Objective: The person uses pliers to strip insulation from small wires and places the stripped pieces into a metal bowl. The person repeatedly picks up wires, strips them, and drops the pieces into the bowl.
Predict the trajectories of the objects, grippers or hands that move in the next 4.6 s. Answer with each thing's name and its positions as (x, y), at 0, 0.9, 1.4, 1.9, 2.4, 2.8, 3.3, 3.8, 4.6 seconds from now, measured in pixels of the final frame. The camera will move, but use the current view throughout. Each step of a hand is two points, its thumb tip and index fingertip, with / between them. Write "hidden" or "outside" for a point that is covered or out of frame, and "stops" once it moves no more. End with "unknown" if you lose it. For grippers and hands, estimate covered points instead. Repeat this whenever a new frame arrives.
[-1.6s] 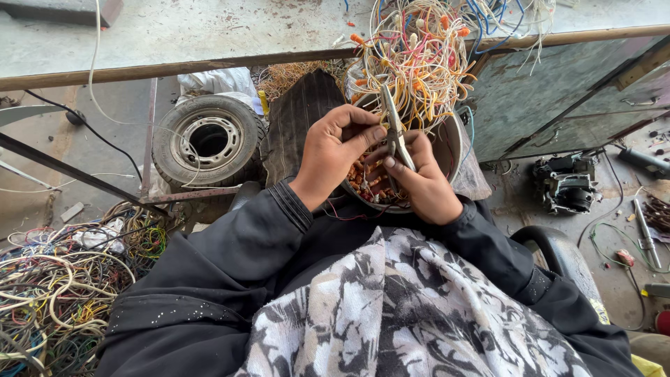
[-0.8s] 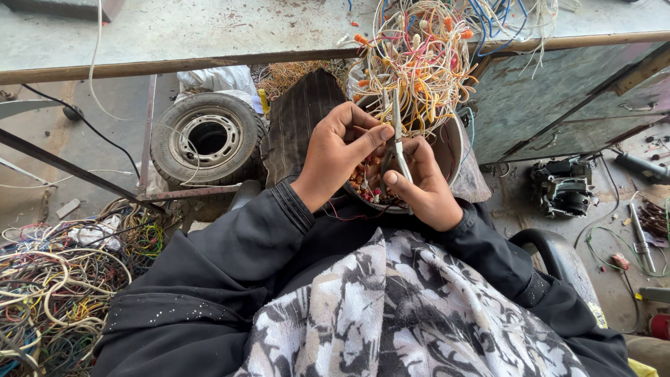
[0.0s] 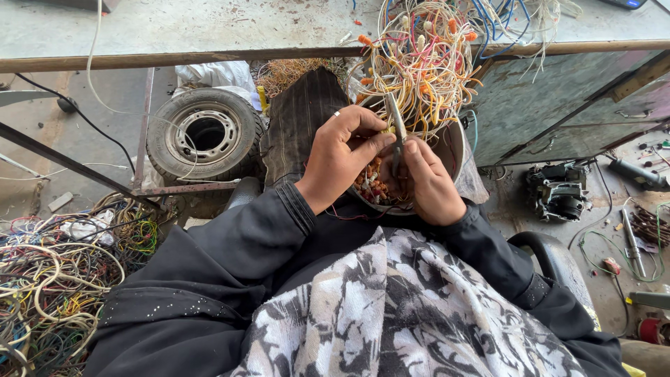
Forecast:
metal needle-nose pliers: (401, 136) (398, 135) (400, 133) (400, 140) (410, 149) (400, 142) stops
left hand: (391, 138)/(381, 130) (383, 135)/(382, 122) (381, 131)/(380, 122) (387, 138)/(383, 130) (396, 150)/(396, 139) (389, 136)/(384, 128) (384, 131)/(387, 123) (385, 126)/(393, 99) (390, 137)/(387, 128)
right hand: (411, 145)/(388, 151) (394, 162)/(395, 158) (400, 163)/(389, 136) (398, 163)/(379, 152) (388, 177)/(388, 173) (396, 164)/(397, 146) (400, 172)/(403, 153) (394, 174)/(399, 156) (403, 168)/(405, 151)

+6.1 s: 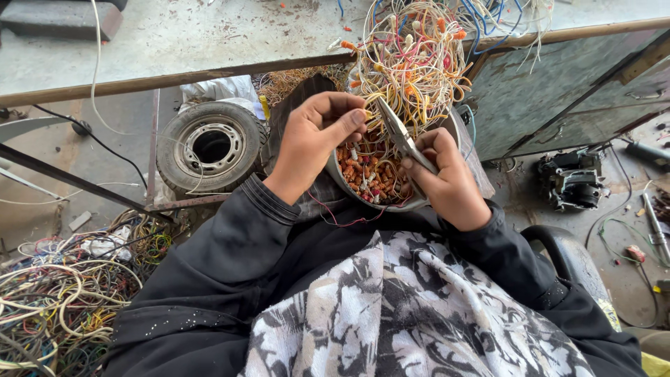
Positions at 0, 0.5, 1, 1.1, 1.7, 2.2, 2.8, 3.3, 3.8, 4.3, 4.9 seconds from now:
metal needle-nose pliers: (401, 138) (393, 144) (402, 136) (401, 137) (398, 141) (400, 139) (390, 144) (386, 150) (393, 147) stops
left hand: (357, 115)/(362, 105) (333, 94)/(346, 87) (376, 133)/(379, 124) (379, 133)/(383, 125) (378, 140)/(380, 131) (375, 132)/(381, 129) (363, 120)/(364, 112) (344, 104)/(354, 100) (374, 138)/(379, 138) (372, 133)/(374, 139) (380, 142)/(381, 140)
right hand: (408, 163)/(416, 152) (402, 168)/(399, 154) (407, 156)/(407, 146) (406, 159)/(410, 154) (396, 164)/(402, 154) (400, 161)/(406, 153) (396, 167)/(398, 158) (390, 172)/(395, 160) (395, 167)/(395, 150) (395, 168)/(399, 156) (390, 167)/(408, 153)

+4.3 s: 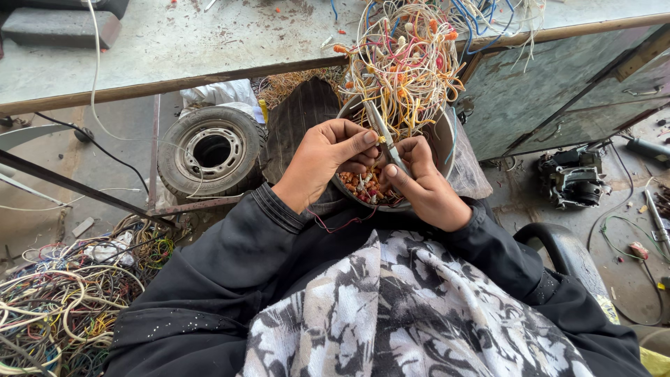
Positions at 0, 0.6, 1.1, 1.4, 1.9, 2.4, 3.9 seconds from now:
metal needle-nose pliers: (387, 143) (391, 148) (392, 147) (391, 149) (407, 129) (406, 141) (405, 130)
tangled bundle of thin wires with orange caps: (403, 66) (405, 66) (407, 68) (408, 68) (407, 69) (419, 63) (438, 44)
left hand: (366, 133)/(369, 139) (373, 143)/(375, 141) (381, 155)/(371, 138) (384, 148)/(365, 147) (371, 141)/(374, 140) (358, 104)/(360, 101) (409, 97)/(405, 84)
right hand: (390, 168)/(394, 156) (385, 167)/(403, 153) (387, 167)/(401, 154) (388, 169)/(401, 155) (404, 156)/(409, 151) (404, 162)/(407, 156) (401, 151)/(404, 144)

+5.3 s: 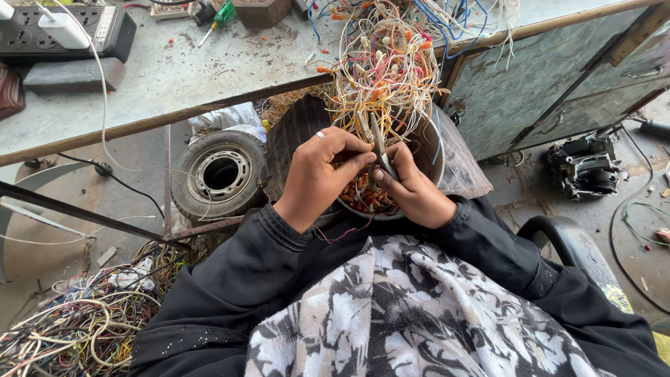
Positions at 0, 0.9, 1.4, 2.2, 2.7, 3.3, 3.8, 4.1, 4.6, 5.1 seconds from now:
metal needle-nose pliers: (381, 153) (392, 158) (401, 135) (383, 137) (377, 142) (371, 152) (372, 152) (369, 153) (372, 151) (376, 151)
tangled bundle of thin wires with orange caps: (387, 75) (387, 77) (393, 76) (407, 65) (413, 66) (414, 72) (408, 75) (405, 74) (406, 76) (400, 77)
left hand: (369, 158)/(364, 149) (373, 164)/(370, 156) (366, 99)/(373, 91) (366, 92)/(369, 85) (345, 101)/(346, 89) (362, 148)/(359, 136) (364, 154)/(361, 144) (359, 148)/(357, 138) (365, 155)/(368, 144) (368, 155)/(369, 145)
right hand: (376, 172)/(379, 164) (376, 182)/(379, 179) (395, 154)/(396, 148) (393, 158)/(397, 148) (392, 165)/(393, 154) (383, 170)/(387, 160) (379, 173)/(387, 159) (377, 174)/(386, 161) (379, 172)/(387, 158) (382, 178)/(384, 161)

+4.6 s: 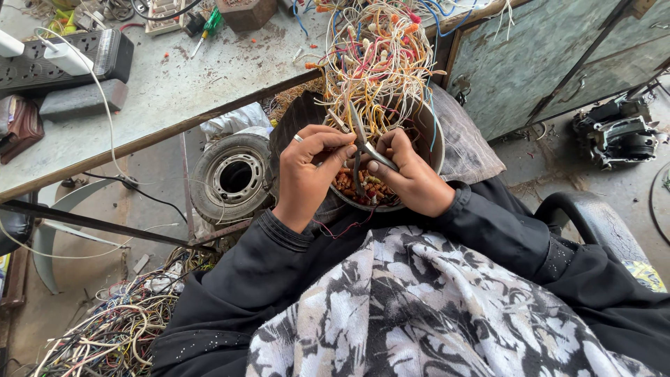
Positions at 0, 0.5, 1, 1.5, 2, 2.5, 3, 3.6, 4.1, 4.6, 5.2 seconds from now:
metal needle-nose pliers: (361, 143) (364, 144) (371, 145) (377, 131) (371, 142) (368, 147) (369, 148) (368, 149) (366, 148) (363, 152) (368, 154)
tangled bundle of thin wires with orange caps: (381, 64) (375, 66) (370, 64) (365, 65) (368, 65) (379, 59) (382, 56) (378, 69) (372, 70) stops
left hand: (351, 149)/(352, 138) (353, 150)/(353, 139) (357, 155)/(355, 143) (335, 139)/(333, 129) (309, 114)/(312, 108) (312, 74)/(308, 59) (338, 58)/(334, 59) (340, 132)/(333, 128) (349, 152)/(349, 141) (346, 158)/(343, 150) (351, 164)/(347, 153)
right hand: (371, 164)/(378, 149) (372, 170)/(375, 152) (365, 175)/(364, 164) (374, 155)/(381, 149) (379, 159)/(376, 153) (377, 162)/(373, 158) (376, 163)/(368, 153) (373, 164)/(366, 155) (369, 165)/(368, 156) (365, 170)/(368, 161) (359, 181)/(368, 169)

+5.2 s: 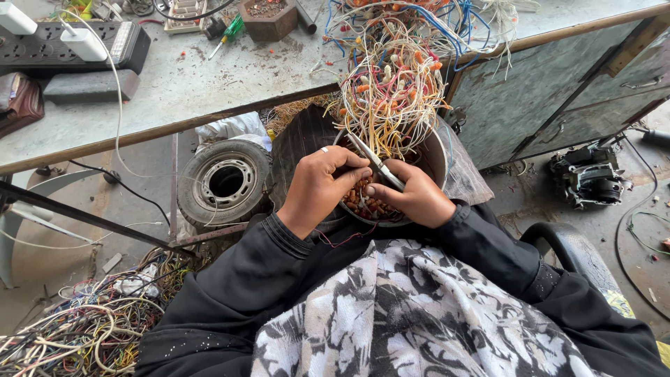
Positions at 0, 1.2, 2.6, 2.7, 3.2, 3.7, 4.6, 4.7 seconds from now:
metal needle-nose pliers: (378, 167) (392, 150) (377, 161) stops
left hand: (366, 173)/(363, 163) (342, 97)/(350, 92) (366, 157)/(363, 152) (365, 158)/(363, 153) (366, 160)/(363, 156) (364, 159)/(360, 157) (364, 157)/(364, 154) (363, 155)/(366, 154)
right hand: (368, 192)/(376, 181) (390, 166)/(396, 164) (376, 181)/(382, 174) (379, 179)/(382, 173) (378, 179)/(385, 172) (377, 180)/(380, 174) (376, 178)/(384, 171) (379, 174)/(384, 167)

